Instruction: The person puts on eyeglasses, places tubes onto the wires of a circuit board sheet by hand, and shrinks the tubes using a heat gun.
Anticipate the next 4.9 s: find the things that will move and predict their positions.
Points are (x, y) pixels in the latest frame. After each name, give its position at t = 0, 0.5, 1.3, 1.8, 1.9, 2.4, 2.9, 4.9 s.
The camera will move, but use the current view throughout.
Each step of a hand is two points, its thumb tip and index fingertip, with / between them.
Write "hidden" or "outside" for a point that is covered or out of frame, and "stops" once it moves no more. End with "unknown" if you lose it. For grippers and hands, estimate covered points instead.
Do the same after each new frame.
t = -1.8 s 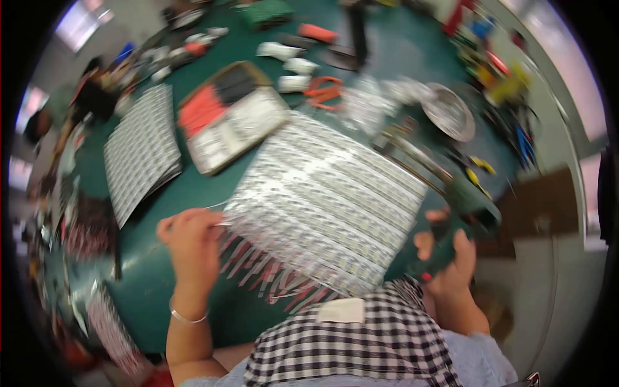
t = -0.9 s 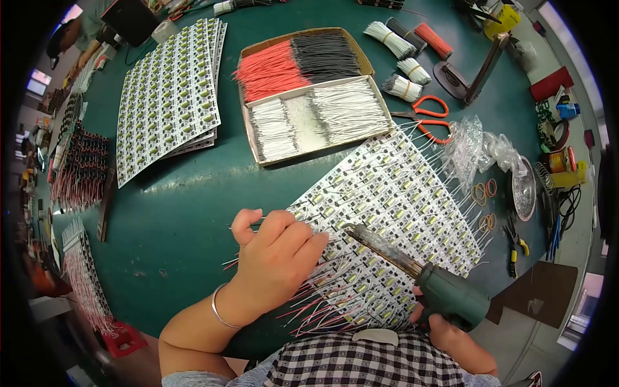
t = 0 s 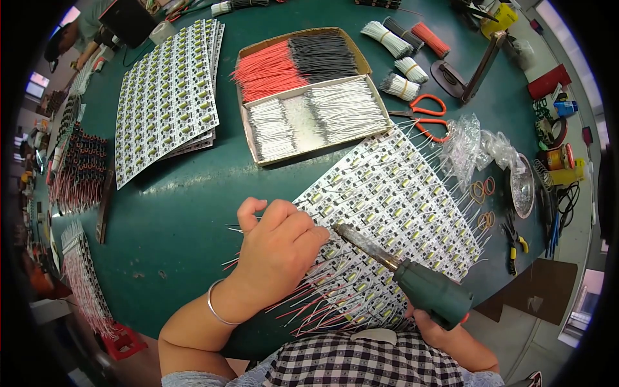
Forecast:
green soldering gun: (411, 276) (431, 272) (425, 292) (413, 290) (416, 290) (438, 295) (431, 303) (439, 297)
small bunch of white wires: (331, 233) (330, 232) (341, 246) (341, 248) (341, 248) (340, 250) (352, 258) (350, 253)
left hand: (312, 241)/(322, 238) (310, 241)/(320, 238) (322, 252)/(332, 249) unknown
right hand: (405, 317)/(403, 298) (423, 317)/(416, 283) (418, 322)/(415, 297) (416, 317)/(411, 296) (415, 319)/(411, 296) (430, 323)/(426, 310) stops

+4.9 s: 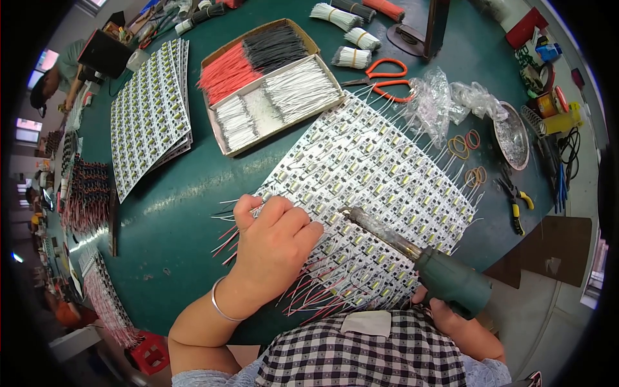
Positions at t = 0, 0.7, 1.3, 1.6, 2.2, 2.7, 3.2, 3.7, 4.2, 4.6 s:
green soldering gun: (431, 264) (441, 276) (442, 274) (429, 281) (413, 282) (431, 281) (442, 285) (433, 297) (426, 298) (423, 298)
small bunch of white wires: (324, 226) (291, 234) (335, 244) (338, 242) (337, 239) (336, 239) (349, 258) (358, 259) stops
left hand: (305, 235)/(315, 232) (276, 253)/(288, 244) (318, 255)/(328, 244) (320, 254)/(328, 243) (319, 246)/(328, 242) (320, 248)/(327, 242) (327, 267)/(337, 259) (339, 269)/(350, 262) stops
right hand: (423, 295)/(415, 278) (430, 302)/(426, 287) (435, 301)/(431, 283) (421, 300)/(418, 290) (415, 300)/(407, 286) (425, 296)/(420, 295) (436, 313)/(431, 290) (426, 319)/(421, 304) (424, 319)/(420, 304) (419, 313)/(416, 302)

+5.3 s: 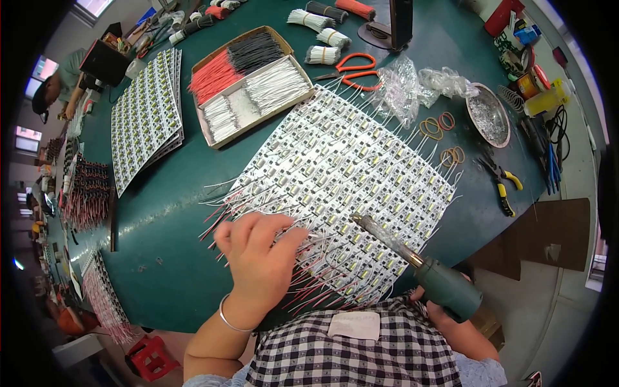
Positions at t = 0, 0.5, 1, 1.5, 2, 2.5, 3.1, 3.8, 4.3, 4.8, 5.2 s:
green soldering gun: (429, 273) (410, 271) (400, 268) (421, 270) (400, 263) (422, 263) (426, 266) (437, 281) (424, 287) (417, 287) (430, 286)
small bunch of white wires: (311, 234) (324, 231) (324, 229) (324, 229) (324, 228) (324, 228) (311, 228) (346, 253) stops
left hand: (291, 241)/(300, 233) (305, 242)/(315, 234) (305, 240)/(313, 237) (304, 240)/(314, 235) (306, 239)/(313, 236) (307, 238)/(310, 240) (289, 236)/(297, 232) (328, 261)/(341, 255) stops
right hand: (421, 284)/(415, 277) (407, 295)/(408, 278) (403, 298)/(401, 280) (415, 295)/(411, 275) (401, 297)/(401, 278) (415, 298)/(411, 267) (420, 303)/(419, 270) (428, 307)/(424, 293) (421, 312)/(413, 295) (411, 311)/(409, 292) (415, 303)/(415, 288)

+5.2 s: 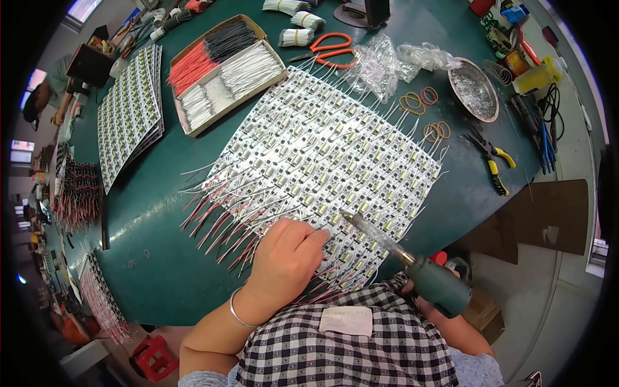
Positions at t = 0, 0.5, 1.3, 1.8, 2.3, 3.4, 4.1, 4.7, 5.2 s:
green soldering gun: (422, 271) (408, 272) (426, 269) (420, 198) (409, 192) (416, 193) (419, 191) (423, 186) (428, 189)
left hand: (313, 245)/(326, 236) (315, 247)/(326, 236) (316, 246)/(327, 235) (297, 256)/(306, 249) (209, 157)/(207, 153) (258, 53)/(259, 49) (249, 58)/(249, 57) (258, 38)/(259, 36) (170, 191)/(175, 184)
right hand: (406, 289)/(405, 273) (404, 291)/(396, 278) (413, 286)/(408, 273) (433, 235)/(408, 203) (418, 221)/(399, 200) (432, 221)/(402, 202) (428, 218)/(404, 203) (431, 200)/(410, 183) (437, 206)/(419, 189)

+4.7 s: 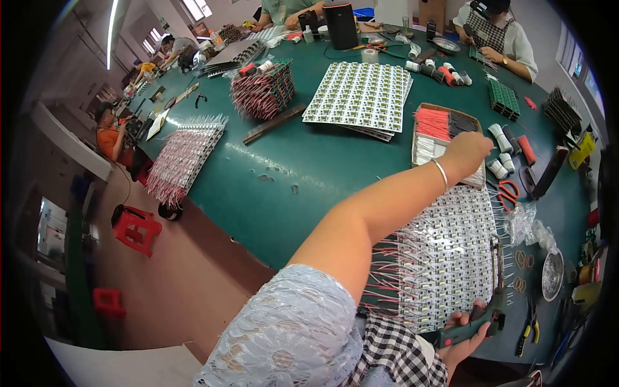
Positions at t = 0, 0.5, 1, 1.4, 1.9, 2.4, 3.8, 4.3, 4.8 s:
green soldering gun: (491, 310) (493, 313) (466, 324) (479, 361) (438, 374) (436, 373) (430, 364) (443, 372) (443, 384)
small bunch of white wires: hidden (384, 181) (407, 248) (421, 304) (428, 293) (430, 297) (429, 297) (429, 297) (420, 291)
left hand: (485, 153)/(485, 152) (378, 180)/(382, 180) (416, 342)/(431, 341) (409, 294)/(422, 295) (414, 291)/(425, 291) (415, 296)/(425, 296) (415, 294)/(424, 295) (414, 296)/(423, 296) (411, 283)/(419, 283)
right hand: (489, 321)/(485, 304) (490, 326)/(488, 310) (439, 339)/(450, 324) (459, 374)/(462, 354) (422, 377)/(431, 367) (421, 377)/(432, 367) (418, 370)/(426, 357) (426, 377)/(431, 368) (425, 385)/(428, 379)

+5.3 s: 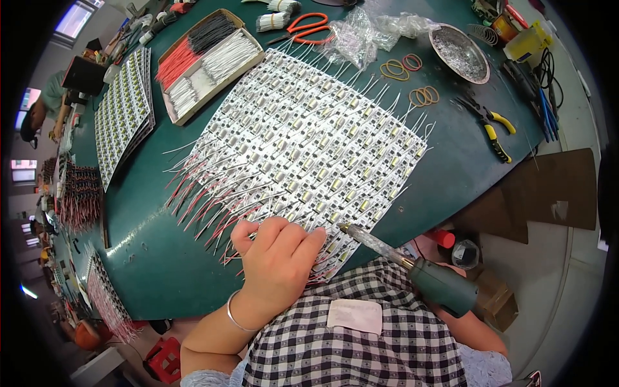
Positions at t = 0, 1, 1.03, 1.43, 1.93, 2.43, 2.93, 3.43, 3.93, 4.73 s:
green soldering gun: (424, 274) (427, 270) (426, 270) (438, 270) (429, 280) (417, 279) (436, 279) (443, 284) (428, 285) (446, 280)
small bunch of white wires: (326, 230) (324, 228) (324, 228) (293, 226) (339, 238) (339, 237) (338, 237) (351, 247) stops
left hand: (309, 245)/(317, 234) (306, 243)/(314, 235) (306, 243)/(314, 235) (274, 237)/(281, 230) (322, 254)/(329, 242) (322, 252)/(333, 242) (320, 252)/(327, 243) (331, 262)/(340, 253) (334, 259)/(341, 250) (336, 258)/(340, 252)
right hand: (414, 290)/(412, 276) (410, 290)/(416, 264) (409, 291)/(415, 265) (423, 287)/(421, 274) (421, 296)/(421, 283) (413, 297)/(412, 280) (423, 297)/(424, 281) (431, 300)/(430, 290) (419, 305)/(420, 289) (437, 295)/(429, 283)

